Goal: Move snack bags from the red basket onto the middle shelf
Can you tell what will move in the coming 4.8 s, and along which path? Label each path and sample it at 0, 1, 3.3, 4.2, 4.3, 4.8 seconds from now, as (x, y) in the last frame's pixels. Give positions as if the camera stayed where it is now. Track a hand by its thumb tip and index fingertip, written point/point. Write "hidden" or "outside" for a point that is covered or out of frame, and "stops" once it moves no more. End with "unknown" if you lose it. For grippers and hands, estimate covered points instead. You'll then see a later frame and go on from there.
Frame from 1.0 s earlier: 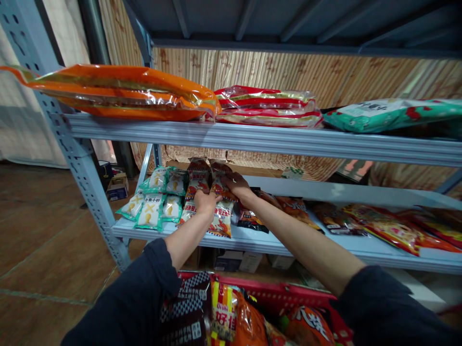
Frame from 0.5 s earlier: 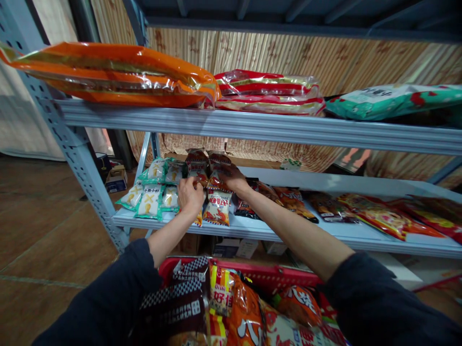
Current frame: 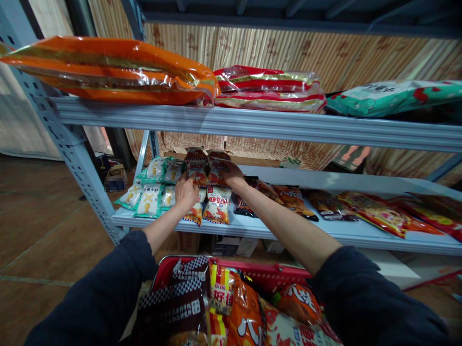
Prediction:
left hand: (195, 186)/(196, 174) (196, 192)/(200, 185) (201, 163)/(203, 162) (198, 169)/(203, 166) (198, 168)/(203, 166) (178, 168)/(179, 162)
right hand: (221, 171)/(219, 163) (229, 172)/(229, 164) (215, 159)/(214, 158) unknown

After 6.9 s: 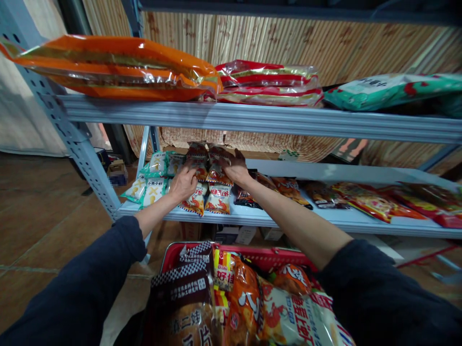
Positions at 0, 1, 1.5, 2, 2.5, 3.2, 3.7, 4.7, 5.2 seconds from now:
brown snack bag: (219, 163) (222, 173) stops
left hand: (195, 177)/(200, 169) outside outside outside outside outside outside/(248, 324) outside/(243, 342) (180, 314)/(204, 320)
right hand: (221, 162)/(218, 156) (270, 330)/(252, 306) outside/(279, 309) (416, 336)/(397, 283) unknown

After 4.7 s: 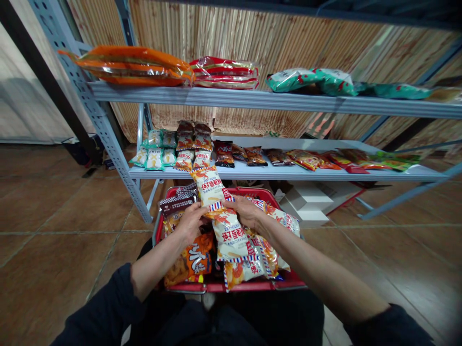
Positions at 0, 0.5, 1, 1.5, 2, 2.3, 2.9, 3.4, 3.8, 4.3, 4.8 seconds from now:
linked white shrimp snack bags: (220, 212) (229, 207) (223, 208) (218, 206) (212, 218) (211, 213) (215, 205) (217, 207) (218, 210) (221, 209) (219, 204)
left hand: (210, 209)/(210, 205) (181, 190)/(191, 191) (209, 203)/(210, 211) (212, 205)/(211, 212) (213, 207)/(213, 204) (210, 203)/(209, 200) (211, 197)/(211, 192) (212, 199)/(210, 193) (211, 203)/(210, 195) (210, 190)/(214, 191) (213, 191)/(211, 187)

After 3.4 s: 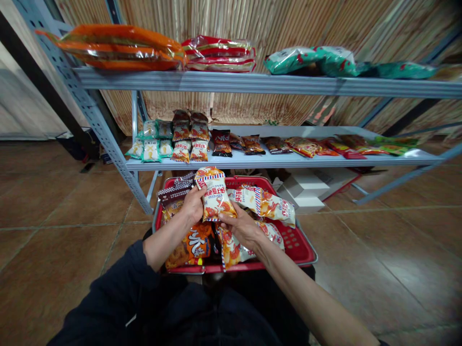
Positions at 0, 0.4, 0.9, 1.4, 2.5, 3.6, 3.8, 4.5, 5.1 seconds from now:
left hand: (209, 187)/(208, 182) (209, 191)/(208, 184) (207, 178)/(211, 179) (210, 179)/(209, 175) (202, 163)/(202, 166) (195, 153)/(196, 155) (194, 153)/(196, 154) (198, 154)/(198, 154) (196, 151)/(197, 150)
right hand: (219, 216)/(221, 202) (219, 222)/(221, 206) (224, 227)/(223, 209) (224, 226)/(223, 209) (222, 226)/(220, 212) (223, 223)/(227, 202) (224, 221)/(225, 204) (232, 210)/(224, 206) (228, 214)/(223, 214)

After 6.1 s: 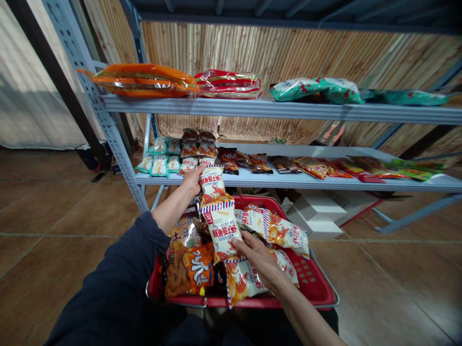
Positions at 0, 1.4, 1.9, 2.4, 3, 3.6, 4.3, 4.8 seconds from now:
right hand: (234, 239)/(230, 238) (234, 238)/(230, 237) (234, 238)/(230, 237) (236, 239)/(231, 237) (237, 239)/(232, 234) (238, 239)/(234, 236) (241, 239)/(236, 227) (240, 238)/(235, 227)

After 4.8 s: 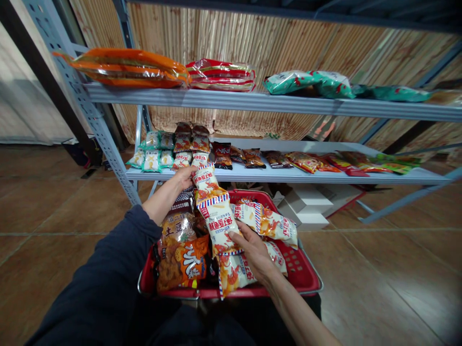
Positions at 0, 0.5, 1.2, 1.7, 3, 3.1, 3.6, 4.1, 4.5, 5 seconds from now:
linked white shrimp snack bags: (214, 207) (217, 208) (221, 210) (216, 203) (208, 191) (209, 190) (210, 186) (211, 186) (211, 185) (210, 190)
left hand: (200, 169)/(198, 166) (199, 180)/(199, 176) (206, 188)/(204, 185) (204, 179)/(208, 194) (201, 180)/(207, 184) (199, 180)/(206, 184) (198, 175)/(207, 178) (200, 174)/(207, 177) (200, 174)/(207, 178) (203, 177)/(207, 182)
right hand: (232, 231)/(228, 221) (231, 230)/(228, 219) (233, 224)/(230, 212) (225, 219)/(218, 202) (211, 240)/(207, 220) (215, 236)/(217, 213) (225, 224)/(226, 223) (227, 223)/(230, 225) (231, 219)/(233, 223) (233, 221)/(230, 219)

